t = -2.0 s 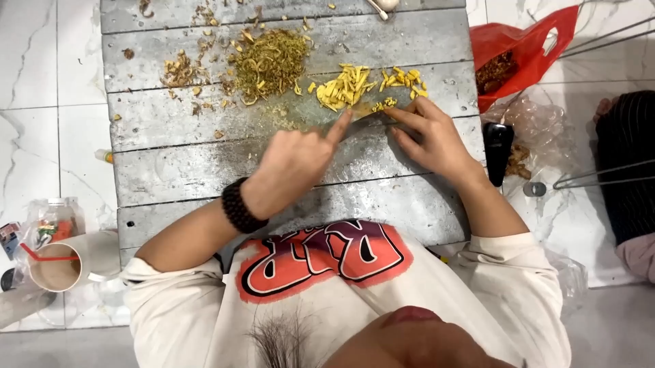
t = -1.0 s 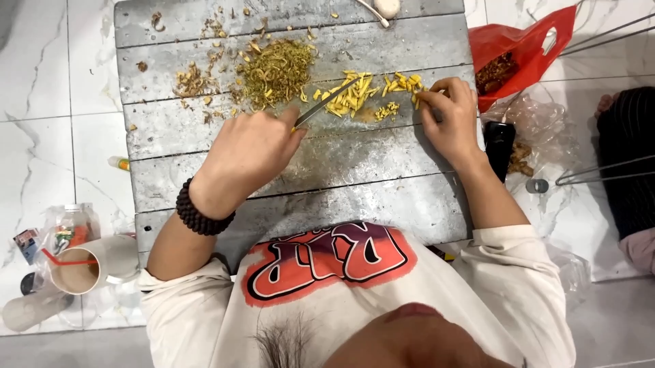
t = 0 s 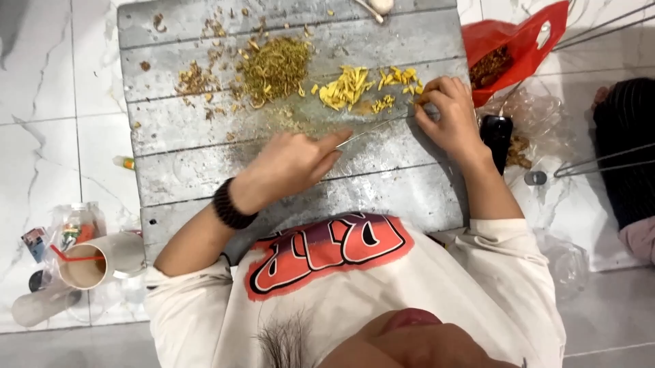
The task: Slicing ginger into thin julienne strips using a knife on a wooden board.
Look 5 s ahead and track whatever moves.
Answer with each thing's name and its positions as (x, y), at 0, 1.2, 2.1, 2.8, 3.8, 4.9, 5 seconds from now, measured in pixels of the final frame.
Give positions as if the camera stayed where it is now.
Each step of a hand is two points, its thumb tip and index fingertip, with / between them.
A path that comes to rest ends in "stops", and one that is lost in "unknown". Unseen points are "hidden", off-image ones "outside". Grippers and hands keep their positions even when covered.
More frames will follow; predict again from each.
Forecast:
small knife with yellow handle: (360, 134) (383, 123) stops
small yellow ginger slice: (418, 100) (401, 112) stops
left hand: (333, 156)/(348, 133) (348, 151)/(380, 121) (345, 148)/(379, 120) stops
right hand: (416, 108)/(421, 107) (403, 117)/(409, 113) (404, 118)/(408, 116) (408, 120)/(405, 116) (410, 124)/(404, 115) stops

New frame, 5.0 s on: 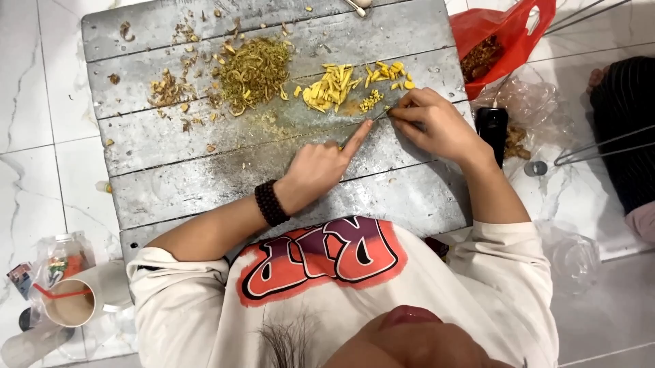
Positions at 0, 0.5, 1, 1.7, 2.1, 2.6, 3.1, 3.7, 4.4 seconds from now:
thin yellow ginger strip: hidden hidden hidden hidden hidden (409, 83) (409, 83) (409, 83) (393, 102)
right hand: (398, 126)/(392, 116) (396, 129)/(390, 118) (395, 129)/(388, 116) (393, 127)/(386, 118) (394, 128)/(386, 117) (395, 129)/(386, 115) (395, 130)/(387, 118) (415, 106)/(411, 95) (397, 111)/(398, 105)

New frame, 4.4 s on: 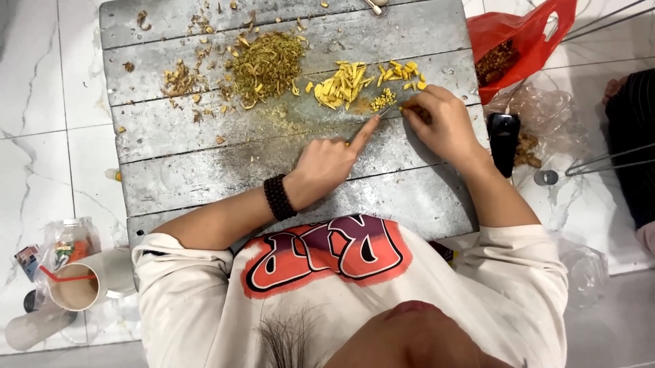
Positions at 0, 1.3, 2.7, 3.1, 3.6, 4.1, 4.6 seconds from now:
left hand: (344, 148)/(375, 117) (347, 146)/(378, 116) (347, 145)/(376, 117) (348, 147)/(377, 117) (350, 146)/(381, 114) (349, 146)/(382, 117) (359, 153)/(387, 121)
right hand: (408, 115)/(409, 108) (405, 144)/(421, 164) (406, 117)/(405, 108) (406, 124)/(403, 114) stops

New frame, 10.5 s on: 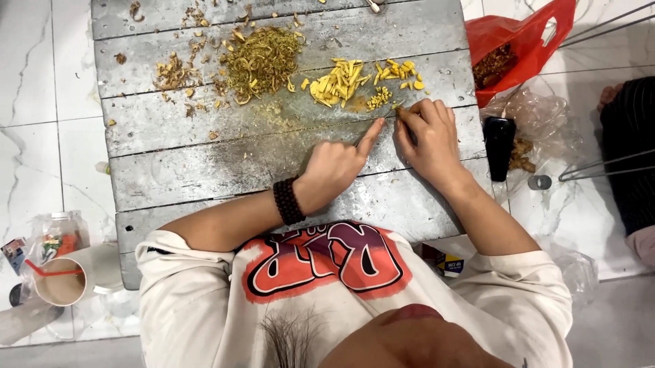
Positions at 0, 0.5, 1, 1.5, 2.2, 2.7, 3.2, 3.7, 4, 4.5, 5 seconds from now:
small knife with yellow handle: (383, 119) (380, 118) (380, 120) (380, 119) (369, 116) (355, 118) (355, 116) (350, 132) (348, 131) (337, 124) (339, 126)
left hand: (349, 153)/(378, 118) (349, 155)/(379, 120) (348, 156)/(378, 120) (348, 157)/(377, 121) (336, 147)/(368, 116) (339, 142)/(350, 118) (345, 134)/(357, 107) (335, 147)/(349, 122) (331, 149)/(342, 125) (323, 148)/(334, 123) (326, 148)/(330, 121)
right hand: (398, 122)/(398, 113) (397, 124)/(396, 111) (396, 123)/(394, 113) (399, 121)/(398, 112) (391, 121)/(398, 102) (385, 132)/(400, 95) (412, 98)/(415, 79) (374, 138)/(374, 111) (375, 130)/(374, 105) (391, 119)/(397, 96) (392, 95)/(395, 94)

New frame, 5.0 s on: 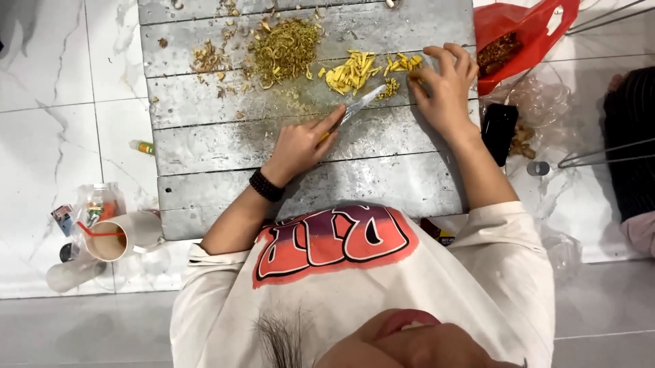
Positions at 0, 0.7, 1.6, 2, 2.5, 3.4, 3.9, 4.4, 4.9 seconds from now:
small knife with yellow handle: (352, 108) (353, 109) (375, 125) (370, 108) (380, 100) (377, 97) stops
yellow ginger sliver: (414, 70) (426, 71) (417, 77) (419, 74) (403, 89) (397, 84) (398, 89) (399, 91) (389, 90)
left hand: (337, 130)/(342, 103) (336, 130)/(343, 104) (358, 137)/(368, 116) (354, 127)/(361, 99) (358, 129)/(381, 98) (355, 126)/(369, 95) (353, 127)/(368, 94) (352, 129)/(366, 95) (356, 130)/(377, 99)
right hand: (410, 78)/(412, 77) (429, 70)/(430, 65) (420, 87)/(418, 71) (425, 79)/(427, 63) (405, 89)/(403, 77) (400, 90)/(408, 59) (404, 95)/(407, 62) (411, 97)/(411, 75) (393, 97)/(396, 90)

